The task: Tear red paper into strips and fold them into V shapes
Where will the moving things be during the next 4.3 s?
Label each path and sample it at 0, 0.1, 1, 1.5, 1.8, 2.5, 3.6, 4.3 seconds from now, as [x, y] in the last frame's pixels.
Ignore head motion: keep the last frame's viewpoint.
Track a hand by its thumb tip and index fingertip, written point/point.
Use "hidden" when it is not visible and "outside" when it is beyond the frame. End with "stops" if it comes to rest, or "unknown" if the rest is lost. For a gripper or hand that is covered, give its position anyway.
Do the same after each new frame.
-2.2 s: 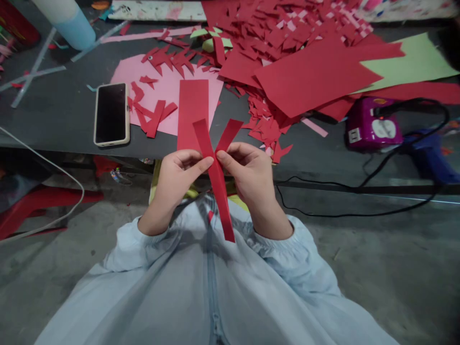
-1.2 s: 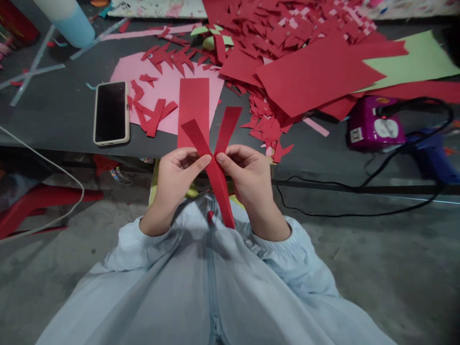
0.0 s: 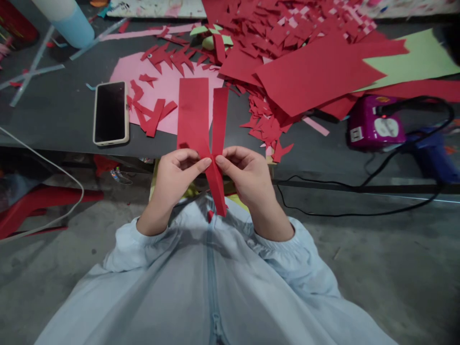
narrow red paper strip: [206, 158] [207, 158] [200, 146] [204, 143] [204, 145] [201, 148] [203, 144] [201, 148]
narrow red paper strip: [217, 149] [222, 147] [224, 134] [217, 138] [222, 135] [216, 139] [219, 139] [223, 141]

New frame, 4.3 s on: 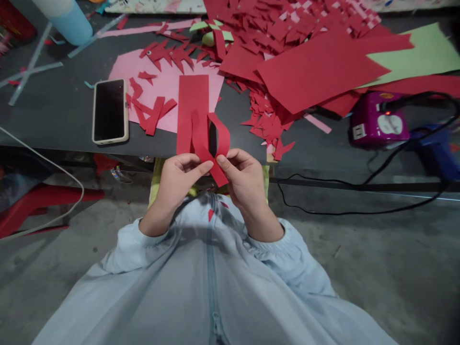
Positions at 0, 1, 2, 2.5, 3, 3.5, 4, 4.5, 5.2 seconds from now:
narrow red paper strip: [201, 146] [197, 141] [199, 140] [193, 141] [204, 139] [230, 148] [232, 175] [237, 173] [237, 178]
narrow red paper strip: [223, 139] [214, 139] [216, 136] [229, 131] [245, 121] [241, 126] stops
left hand: [218, 161]/[202, 168] [215, 164]/[203, 166] [216, 164]/[204, 166] [209, 157]/[199, 162] [227, 166]/[215, 175] [259, 183]/[236, 192] [242, 165]/[235, 176] [243, 174]/[238, 187] [248, 188]/[233, 195]
right hand: [216, 158]/[222, 162] [213, 161]/[217, 164] [216, 161]/[219, 163] [227, 154]/[230, 155] [267, 141]/[271, 133] [248, 171]/[235, 166] [242, 205]/[240, 210] [236, 171]/[241, 183] [242, 158]/[245, 164]

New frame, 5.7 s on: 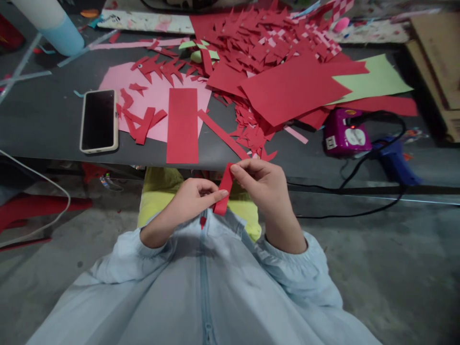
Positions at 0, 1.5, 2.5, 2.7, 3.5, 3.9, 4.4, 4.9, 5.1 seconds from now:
narrow red paper strip: [225, 187] [229, 173] [150, 133] [149, 133] [149, 129] stops
narrow red paper strip: [226, 138] [226, 138] [226, 138] [208, 132] [215, 152] [214, 159] [217, 167] [213, 176] [211, 182]
left hand: [231, 195]/[218, 205] [222, 194]/[215, 202] [145, 140]/[144, 156] [148, 143]/[145, 162] [210, 179]/[203, 194] [224, 180]/[213, 193] [231, 180]/[217, 198] [216, 165]/[212, 180] [215, 169]/[211, 179]
right hand: [230, 167]/[232, 176] [241, 148]/[242, 160] [203, 138]/[207, 132] [216, 143]/[217, 141] [223, 162]/[223, 162] [224, 172]/[219, 166] [229, 179]/[215, 172] [226, 200]/[227, 207] [224, 203]/[224, 210]

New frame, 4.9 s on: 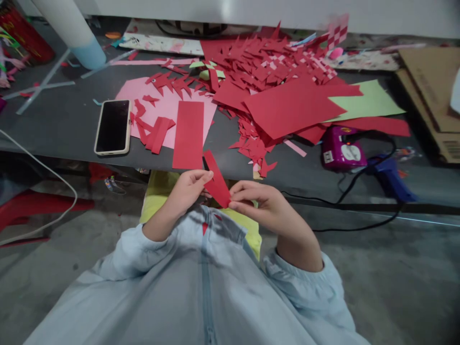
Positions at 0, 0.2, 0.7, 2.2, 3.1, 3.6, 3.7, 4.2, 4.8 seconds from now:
narrow red paper strip: [217, 180] [214, 186] [219, 180] [228, 182] [190, 156] [159, 139] stops
wide red paper rectangle: [189, 134] [189, 134] [189, 134] [189, 134] [189, 134] [189, 134] [189, 134] [191, 142] [216, 164]
left hand: [219, 171]/[215, 185] [219, 175]/[214, 184] [220, 174]/[217, 189] [231, 200]/[225, 207] [189, 168]/[181, 179] [153, 144]/[147, 158] [152, 146]/[146, 160] [156, 154]/[153, 167] [195, 180]/[198, 158]
right hand: [228, 205]/[228, 211] [226, 207]/[225, 214] [222, 187]/[225, 194] [230, 161]/[233, 170] [229, 147]/[225, 151] [205, 165]/[204, 163] [195, 170]/[196, 161] [191, 176]/[190, 162] [249, 184]/[234, 180]

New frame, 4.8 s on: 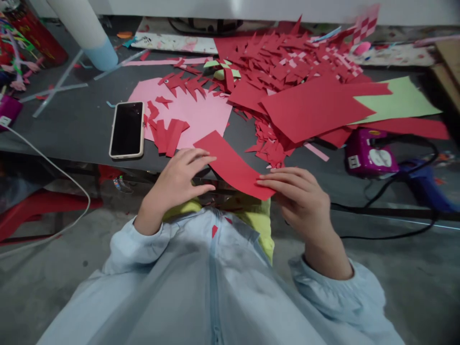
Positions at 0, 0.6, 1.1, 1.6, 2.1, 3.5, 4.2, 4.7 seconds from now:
wide red paper rectangle: [234, 168] [250, 176] [234, 164] [234, 157] [222, 158] [224, 149] stops
left hand: [212, 185]/[215, 162] [211, 181]/[214, 183] [209, 182]/[207, 182] [214, 178]/[210, 176] [191, 163]/[189, 157] [202, 183]/[203, 168] stops
right hand: [270, 190]/[254, 185] [294, 181]/[279, 180] [288, 158]/[270, 146] [222, 174]/[219, 174] [214, 158]/[220, 162] [208, 158]/[210, 161] stops

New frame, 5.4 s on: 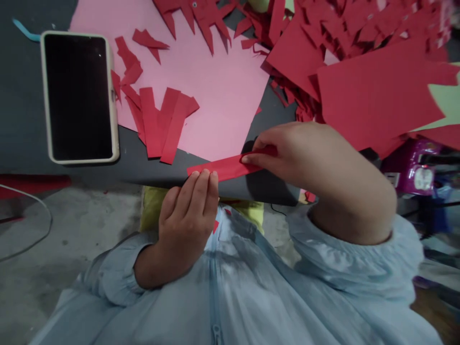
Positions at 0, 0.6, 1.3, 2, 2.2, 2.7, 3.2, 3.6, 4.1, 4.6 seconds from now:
wide red paper rectangle: [262, 159] [263, 158] [262, 159] [262, 159] [262, 160] [247, 171] [256, 170] [256, 169] stops
left hand: [212, 196]/[217, 178] [222, 195]/[217, 174] [230, 202]/[231, 173] [195, 208]/[202, 190] [198, 209]/[200, 189] [229, 201]/[227, 178] [224, 199]/[229, 176] [223, 201]/[228, 173] [233, 208]/[239, 178] [260, 204]/[260, 176]
right hand: [248, 156]/[263, 164] [248, 154]/[254, 162] [250, 153]/[254, 159] [247, 152]/[251, 156] [248, 153]/[254, 158] [242, 164]/[247, 172] [270, 164]/[277, 173] [271, 162]/[276, 173] [273, 161]/[277, 172] [275, 160]/[282, 169]

